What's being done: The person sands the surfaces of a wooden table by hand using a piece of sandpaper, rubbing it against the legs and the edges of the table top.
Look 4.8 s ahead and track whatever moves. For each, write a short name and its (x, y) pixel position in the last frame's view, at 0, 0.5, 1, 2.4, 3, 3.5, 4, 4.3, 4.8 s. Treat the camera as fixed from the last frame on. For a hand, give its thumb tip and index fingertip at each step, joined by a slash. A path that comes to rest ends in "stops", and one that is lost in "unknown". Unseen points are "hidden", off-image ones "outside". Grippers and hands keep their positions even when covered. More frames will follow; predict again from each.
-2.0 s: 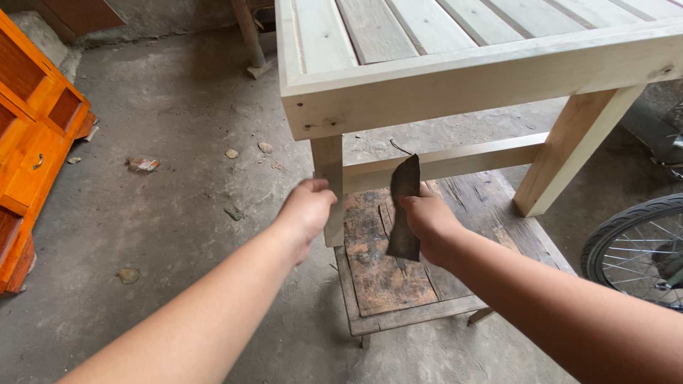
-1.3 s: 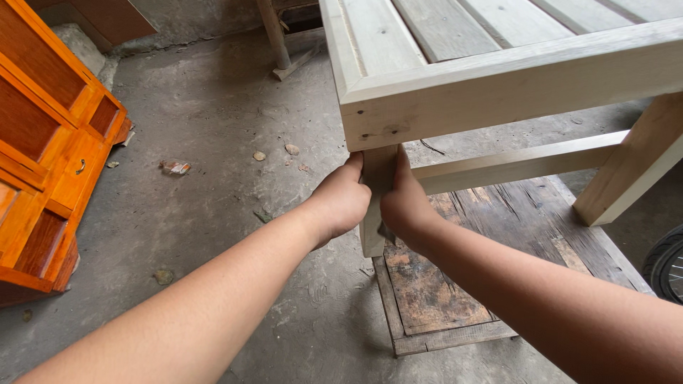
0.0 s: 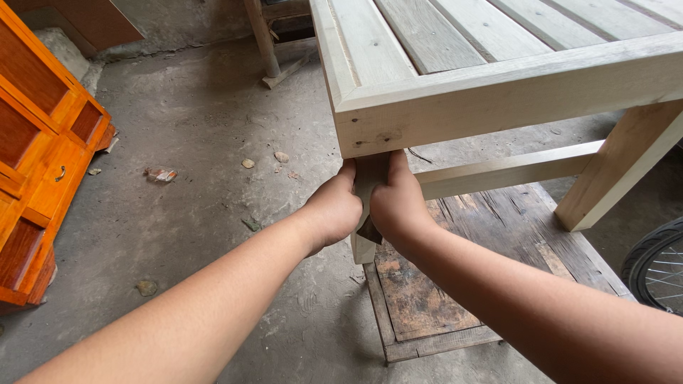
dark gray sandpaper piece: (370, 192) (377, 194) (384, 207) (383, 201) (383, 199) (383, 205) (383, 203) (383, 202) (389, 199)
left hand: (354, 200)/(360, 157) (352, 204)/(358, 157) (349, 202)/(362, 156) (347, 200)/(356, 151) (343, 206)/(349, 150) (342, 208)/(347, 150) (342, 211)/(349, 153) (342, 210)/(348, 151) (345, 207)/(348, 150)
right hand: (384, 191)/(387, 141) (388, 190)/(380, 145) (370, 193)/(379, 138) (382, 190)/(384, 150) (385, 199)/(392, 151) (382, 208)/(387, 158) (382, 205)/(389, 156) (382, 197)/(387, 153) (390, 189)/(390, 153)

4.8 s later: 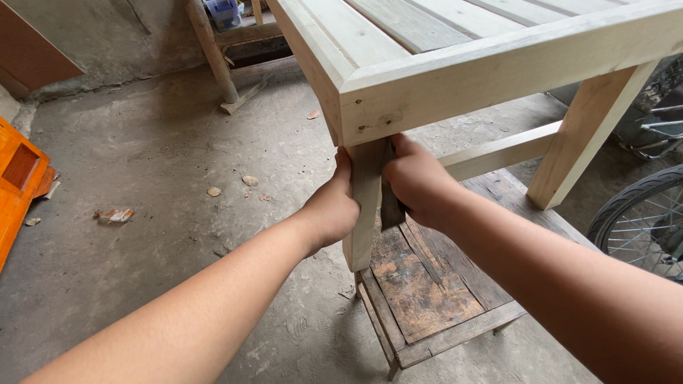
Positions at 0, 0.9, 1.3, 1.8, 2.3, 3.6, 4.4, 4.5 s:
dark gray sandpaper piece: (388, 190) (392, 209) (395, 214) (397, 215) (395, 200) (384, 231) (380, 208) (381, 196)
left hand: (348, 202)/(342, 144) (356, 216)/(352, 157) (357, 221)/(346, 166) (356, 220)/(350, 163) (355, 223)/(351, 162) (369, 231)/(349, 163) (368, 232)/(347, 166) (365, 231)/(344, 168)
right hand: (390, 177)/(382, 143) (393, 201)/(377, 165) (385, 192)/(372, 171) (393, 206)/(369, 178) (396, 189)/(380, 149) (384, 224)/(373, 185) (368, 193)/(362, 165) (377, 192)/(368, 143)

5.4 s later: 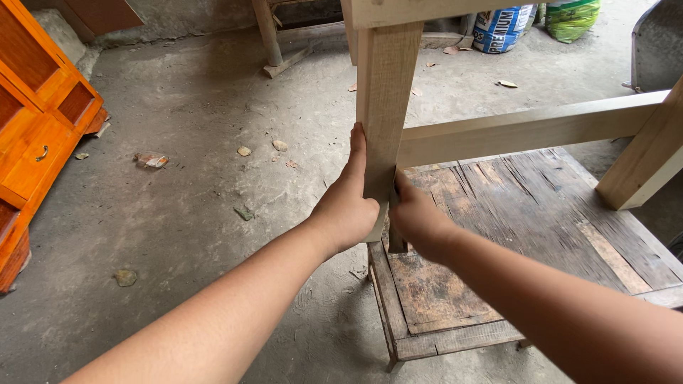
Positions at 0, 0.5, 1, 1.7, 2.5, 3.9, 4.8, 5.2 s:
dark gray sandpaper piece: (395, 211) (388, 225) (386, 203) (393, 186) (395, 166) (396, 167) (397, 128) (392, 179)
left hand: (367, 205)/(354, 126) (366, 224)/(348, 160) (362, 232)/(348, 173) (360, 238)/(344, 191) (361, 235)/(346, 185) (357, 230)/(347, 179) (356, 229)/(347, 176) (364, 225)/(349, 174)
right hand: (389, 205)/(386, 164) (389, 224)/(381, 181) (387, 206)/(383, 158) (392, 175)/(380, 134) (393, 183)/(388, 145) (403, 165)/(399, 99) (395, 139)/(401, 80) (389, 176)/(384, 144)

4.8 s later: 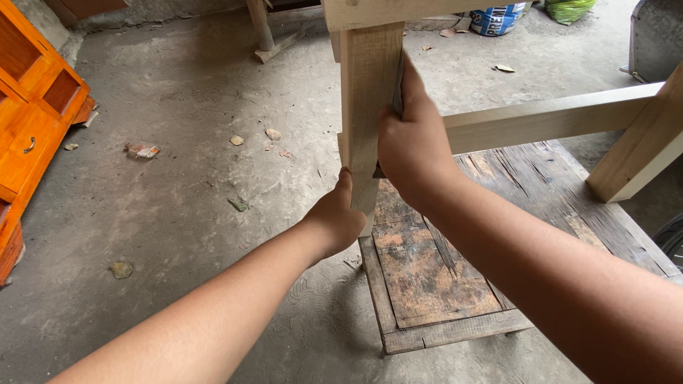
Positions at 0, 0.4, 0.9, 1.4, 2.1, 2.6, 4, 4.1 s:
dark gray sandpaper piece: (393, 115) (388, 169) (386, 195) (384, 200) (376, 224) (378, 197) (388, 166) (393, 152)
left hand: (350, 222)/(341, 166) (358, 217)/(342, 163) (358, 219)/(340, 167) (358, 217)/(340, 165) (348, 215)/(336, 159) (353, 215)/(338, 163) (368, 202)/(343, 142) (373, 195)/(344, 136)
right hand: (390, 126)/(397, 62) (384, 166)/(380, 132) (390, 194)/(381, 157) (384, 196)/(370, 159) (386, 242)/(370, 208) (379, 185)/(373, 151) (384, 164)/(367, 129) (386, 153)/(367, 113)

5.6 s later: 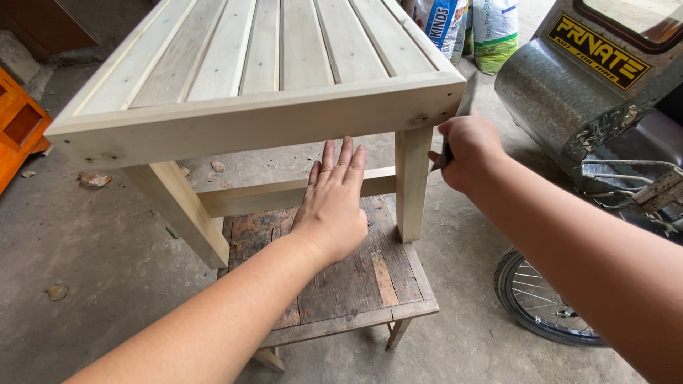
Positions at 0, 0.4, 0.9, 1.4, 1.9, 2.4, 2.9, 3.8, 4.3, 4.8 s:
dark gray sandpaper piece: (455, 126) (444, 138) (447, 129) (452, 130) (449, 131) (429, 156) (341, 162) (454, 135) (406, 139) (382, 137)
left hand: (347, 210)/(356, 144) (348, 181)/(368, 115) (339, 164)/(360, 100) (334, 165)/(361, 106) (333, 168)/(360, 108) (312, 159)/(343, 124) (275, 185)/(314, 153) (296, 189)/(312, 163) (284, 178)/(285, 163) (200, 195)/(212, 181)
right hand: (445, 126)/(446, 111) (445, 126)/(433, 109) (444, 131)/(433, 104) (454, 123)/(447, 117) (452, 120)/(452, 122) (432, 154)/(438, 149) (348, 146)/(349, 138) (460, 120)/(456, 126) (410, 125)/(412, 116) (386, 123)/(395, 128)

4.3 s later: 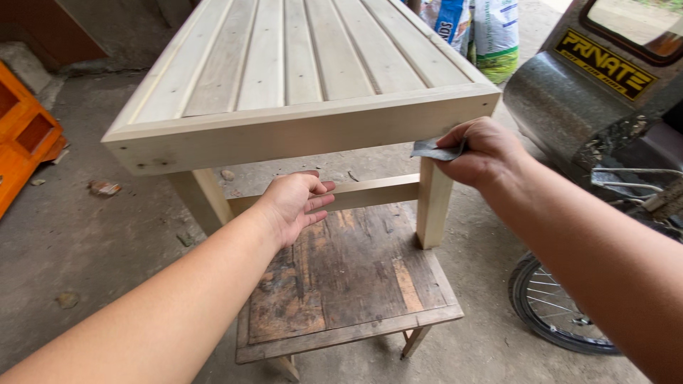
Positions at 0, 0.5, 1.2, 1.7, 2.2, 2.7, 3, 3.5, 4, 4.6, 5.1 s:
dark gray sandpaper piece: (438, 149) (414, 148) (415, 147) (386, 152) (310, 164) (190, 176) (264, 161) (324, 130) (223, 162) (187, 160) (264, 156)
left hand: (323, 189)/(319, 175) (244, 206)/(249, 193) (236, 208)/(244, 193) (245, 202)/(254, 189) (201, 218)/(214, 200) (89, 254)/(104, 235) (142, 239)/(158, 217) (211, 221)/(220, 204) (152, 233)/(161, 220) (138, 228)/(148, 215) (138, 226)/(150, 212)
right hand: (442, 136)/(441, 128) (419, 136)/(424, 140) (421, 134)/(426, 144) (390, 137)/(396, 136) (315, 150)/(320, 136) (186, 167)/(192, 153) (257, 155)/(259, 139) (343, 181)/(321, 123) (245, 188)/(209, 177) (201, 189)/(151, 176) (275, 182)/(228, 177)

